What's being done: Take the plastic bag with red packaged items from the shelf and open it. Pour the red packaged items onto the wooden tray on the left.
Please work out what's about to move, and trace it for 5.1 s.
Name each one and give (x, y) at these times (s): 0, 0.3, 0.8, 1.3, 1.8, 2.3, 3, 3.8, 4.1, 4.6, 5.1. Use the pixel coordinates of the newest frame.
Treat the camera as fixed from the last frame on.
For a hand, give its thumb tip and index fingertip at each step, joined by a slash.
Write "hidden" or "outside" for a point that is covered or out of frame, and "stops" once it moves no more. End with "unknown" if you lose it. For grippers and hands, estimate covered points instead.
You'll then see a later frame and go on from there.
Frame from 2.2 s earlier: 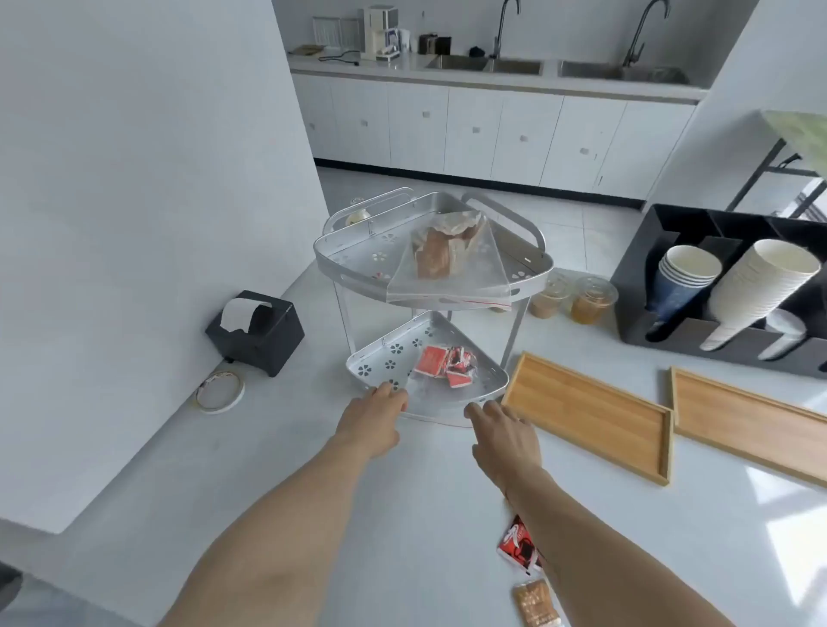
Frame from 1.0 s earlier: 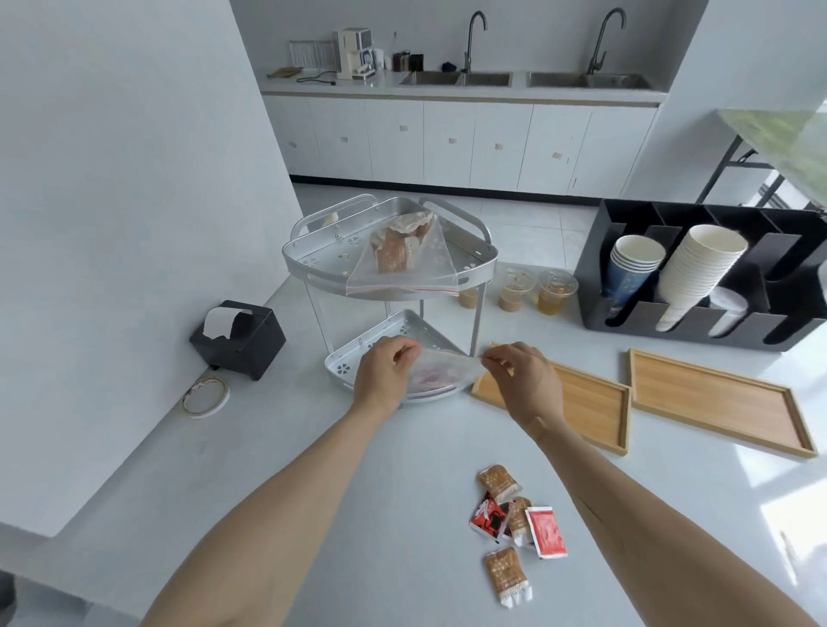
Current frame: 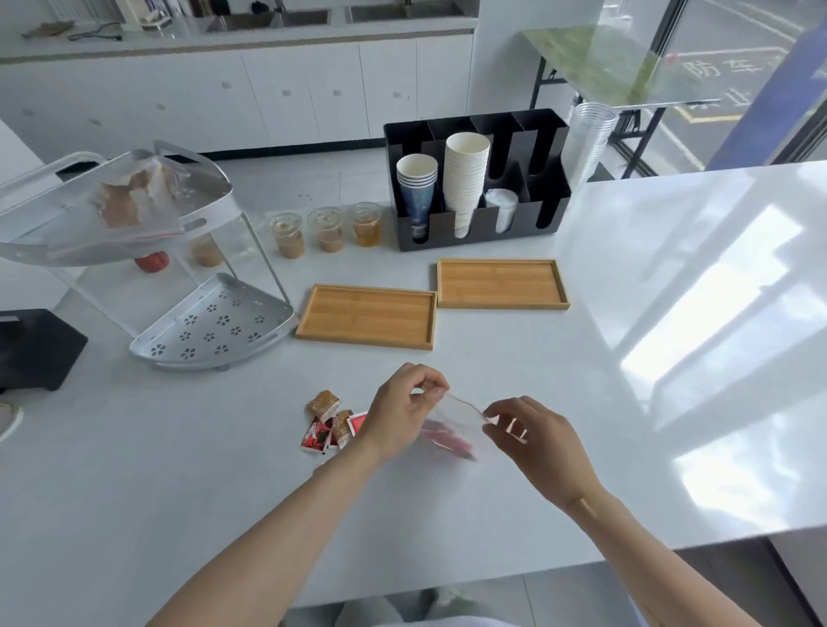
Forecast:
clear zip bag (red packets): (454, 427) (445, 438) (436, 447) (441, 451) (434, 439) (443, 434) (451, 412) (411, 424) (391, 386) (384, 346) (368, 298)
bunch of red packets: (447, 440) (444, 448) (439, 442) hidden hidden hidden (446, 419) (410, 435) (402, 408) (390, 379) (346, 323)
left hand: (439, 391)/(446, 390) (429, 405)/(419, 415) (428, 444)/(439, 449) (432, 442)/(439, 451) (427, 432)/(432, 439) (433, 423)/(434, 439) (405, 410)/(394, 426) (400, 378)/(400, 396) (351, 373)/(359, 391) (355, 382)/(359, 384) (308, 309)/(311, 315)
right hand: (489, 428)/(486, 422) (470, 434)/(468, 434) (438, 462)/(443, 454) (442, 443)/(440, 451) (436, 429)/(438, 442) (446, 426)/(461, 433) (511, 391)/(527, 393) (407, 383)/(403, 385) (399, 351)/(387, 356) (400, 313)/(391, 314) (421, 299)/(418, 298)

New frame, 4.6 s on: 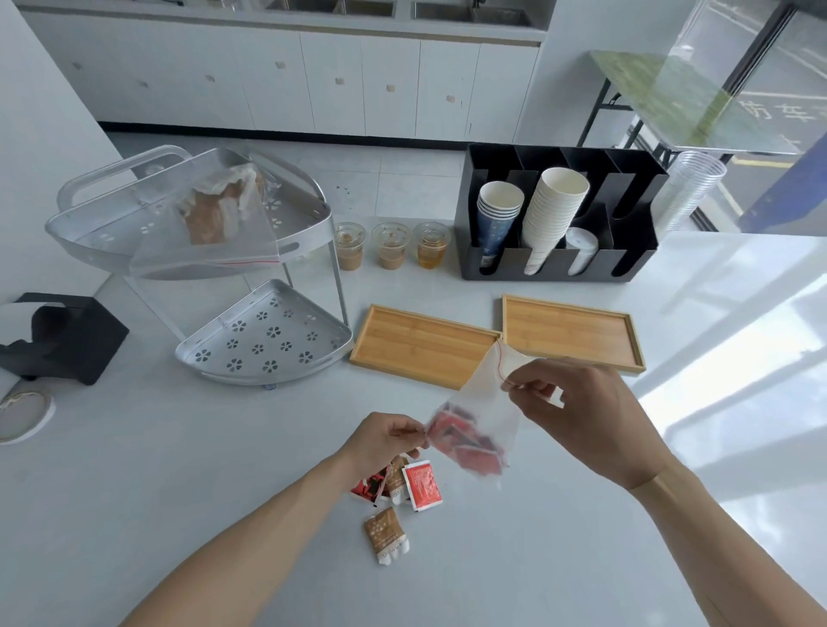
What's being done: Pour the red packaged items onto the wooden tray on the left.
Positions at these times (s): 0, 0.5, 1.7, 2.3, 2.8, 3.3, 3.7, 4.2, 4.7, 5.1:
clear zip bag (red packets): (478, 416) (452, 336) (426, 294) (438, 283) (442, 282) (428, 314) (378, 375) (245, 492) (160, 549) (171, 538)
bunch of red packets: (465, 441) (412, 365) (402, 330) (436, 348) (432, 348) (433, 359) stops
left hand: (426, 438)/(428, 440) (381, 347)/(383, 355) (396, 256)/(393, 264) (410, 235)/(408, 242) (409, 228)/(407, 235) (355, 278)/(360, 285) (295, 349)/(303, 356) (201, 475)/(192, 454) (124, 530)/(122, 524) (135, 520)/(128, 514)
right hand: (518, 394)/(507, 394) (511, 358)/(509, 356) (432, 346)/(433, 350) (431, 343)/(433, 356) (443, 337)/(445, 350) (471, 337)/(470, 350) (435, 369)/(435, 372) (326, 461)/(328, 453) (259, 508)/(272, 527) (262, 499)/(282, 509)

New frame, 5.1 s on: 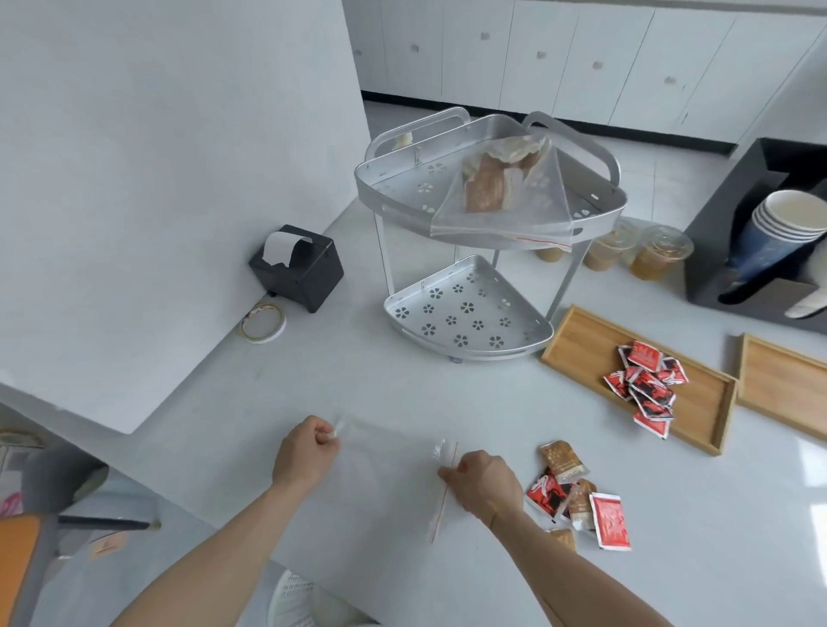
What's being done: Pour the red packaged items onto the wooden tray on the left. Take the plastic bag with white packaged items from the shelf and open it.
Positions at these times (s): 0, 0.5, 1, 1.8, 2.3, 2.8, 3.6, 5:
clear zip bag (white packets): (505, 193) (505, 193) (505, 193) (503, 174) (511, 157) (617, 158) outside outside
bunch of white and brown packets: (501, 172) (501, 172) (501, 172) (502, 162) (495, 193) (576, 226) outside outside
left hand: (334, 442)/(330, 434) (380, 409)/(376, 399) (430, 290)/(422, 270) (433, 187)/(438, 188) (433, 83)/(438, 87) (555, 23)/(565, 17) outside outside
right hand: (445, 468)/(460, 486) (497, 444)/(504, 449) (585, 312)/(602, 284) (579, 207)/(578, 204) (626, 104)/(624, 109) outside outside outside

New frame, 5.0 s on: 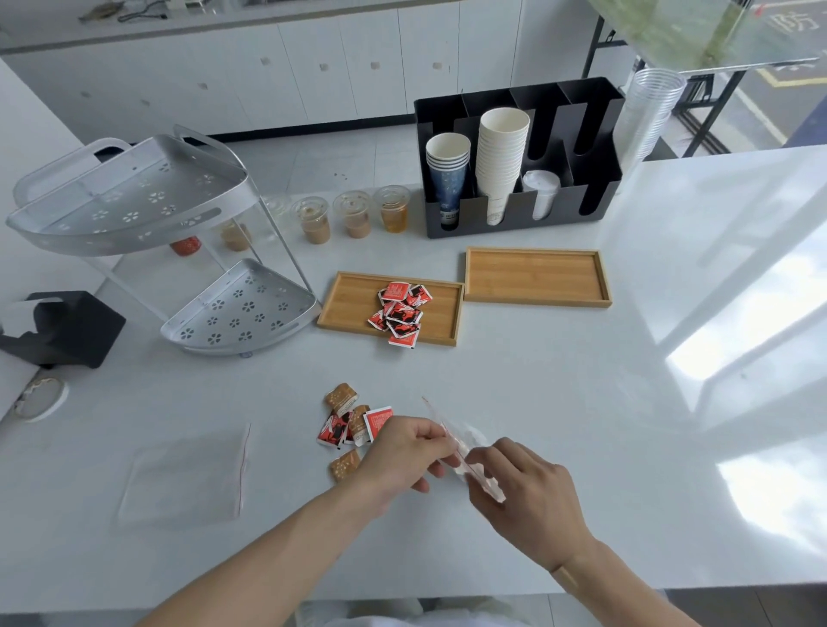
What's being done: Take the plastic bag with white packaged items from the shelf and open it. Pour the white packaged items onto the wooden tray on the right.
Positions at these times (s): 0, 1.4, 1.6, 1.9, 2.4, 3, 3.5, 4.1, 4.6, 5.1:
clear zip bag (white packets): (465, 455) (456, 453) (453, 450) (470, 434) (465, 436) (451, 436) (458, 373) (488, 302) (502, 247) (507, 240)
bunch of white and brown packets: (481, 478) (456, 467) (451, 465) (470, 439) (460, 441) (456, 447) (464, 393) (465, 332) (474, 264) (488, 257)
left hand: (453, 441)/(458, 451) (454, 421)/(457, 436) (458, 420)/(459, 434) (425, 407)/(417, 418) (427, 405)/(422, 416) (439, 385)/(439, 402) (428, 390)/(431, 379) (440, 300)/(437, 295) (459, 223)/(458, 217) (484, 197)/(486, 192)
right hand: (469, 484)/(472, 472) (468, 431)/(494, 442) (472, 430)/(499, 437) (524, 411)/(552, 419) (529, 405)/(539, 408) (455, 390)/(445, 390) (470, 341)/(469, 350) (542, 287)/(533, 287) (548, 263)/(546, 266) (539, 272)/(536, 276)

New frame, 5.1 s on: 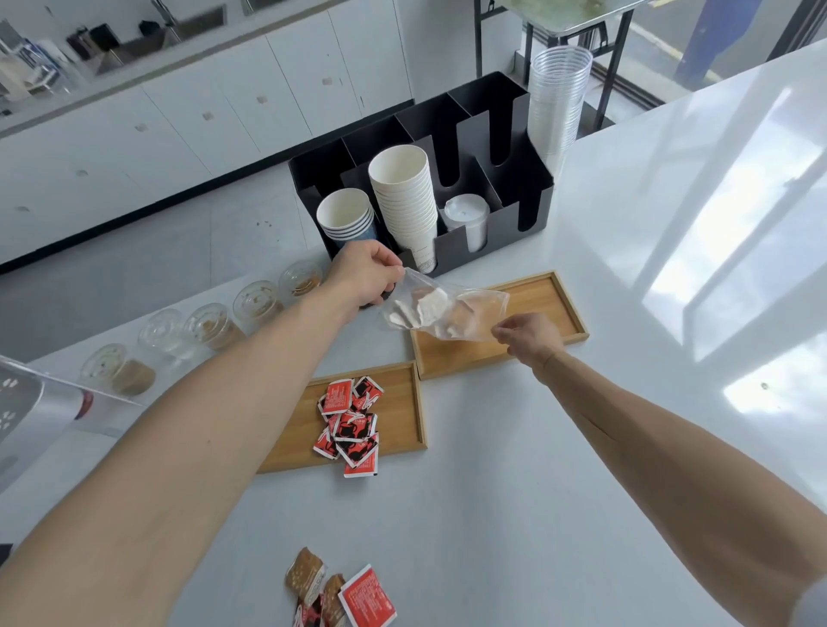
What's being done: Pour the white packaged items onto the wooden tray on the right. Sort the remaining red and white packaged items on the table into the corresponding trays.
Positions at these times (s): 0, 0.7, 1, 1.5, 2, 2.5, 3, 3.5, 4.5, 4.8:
clear zip bag (white packets): (446, 309) (443, 279) (445, 267) (450, 258) (458, 255) (436, 284) (339, 479) outside outside outside
bunch of white and brown packets: (433, 312) (457, 298) (456, 298) (446, 301) (460, 315) (474, 307) stops
left hand: (399, 273)/(399, 269) (425, 224)/(426, 219) (438, 206)/(440, 203) (456, 186)/(461, 184) (469, 177)/(471, 179) (385, 233)/(389, 228) (239, 454)/(242, 457) outside outside outside
right hand: (496, 328)/(493, 331) (484, 316)/(481, 320) (474, 312)/(471, 316) (467, 307)/(469, 312) (482, 303)/(485, 310) (494, 310)/(504, 315) (394, 457)/(416, 430) outside/(200, 626) (182, 586)/(195, 555) (176, 586)/(192, 552)

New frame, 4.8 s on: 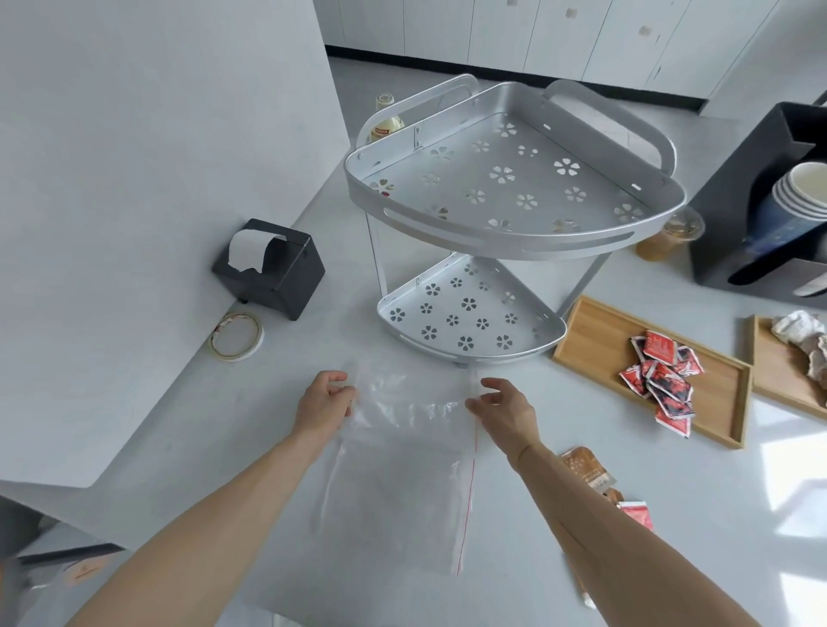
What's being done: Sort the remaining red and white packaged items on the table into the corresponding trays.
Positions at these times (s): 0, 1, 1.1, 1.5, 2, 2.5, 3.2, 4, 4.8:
red packet with white edge: (636, 515) (636, 515) (636, 515) (629, 521) (662, 528) (695, 543) (707, 550) (719, 537) (707, 531)
red and black packet: (573, 510) (573, 510) (573, 510) (583, 503) (564, 494) (671, 524) (619, 519) (630, 506) (623, 494)
red and black packet: hidden hidden hidden hidden (637, 550) (637, 550) (637, 550) (646, 554) (648, 536)
left hand: (350, 391)/(347, 380) (530, 503)/(517, 474) (545, 505)/(526, 473) (593, 516)/(563, 478) (556, 512)/(557, 496) (666, 547)/(657, 511) (613, 525)/(607, 501) (630, 517)/(634, 499) (629, 529)/(615, 504)
right hand: (472, 399)/(481, 382) (676, 547)/(677, 526) (676, 551)/(685, 531) (633, 531)/(658, 506) (673, 551)/(676, 515) (719, 574)/(712, 536) (731, 579)/(719, 544) (772, 553)/(735, 520) (752, 542)/(719, 511)

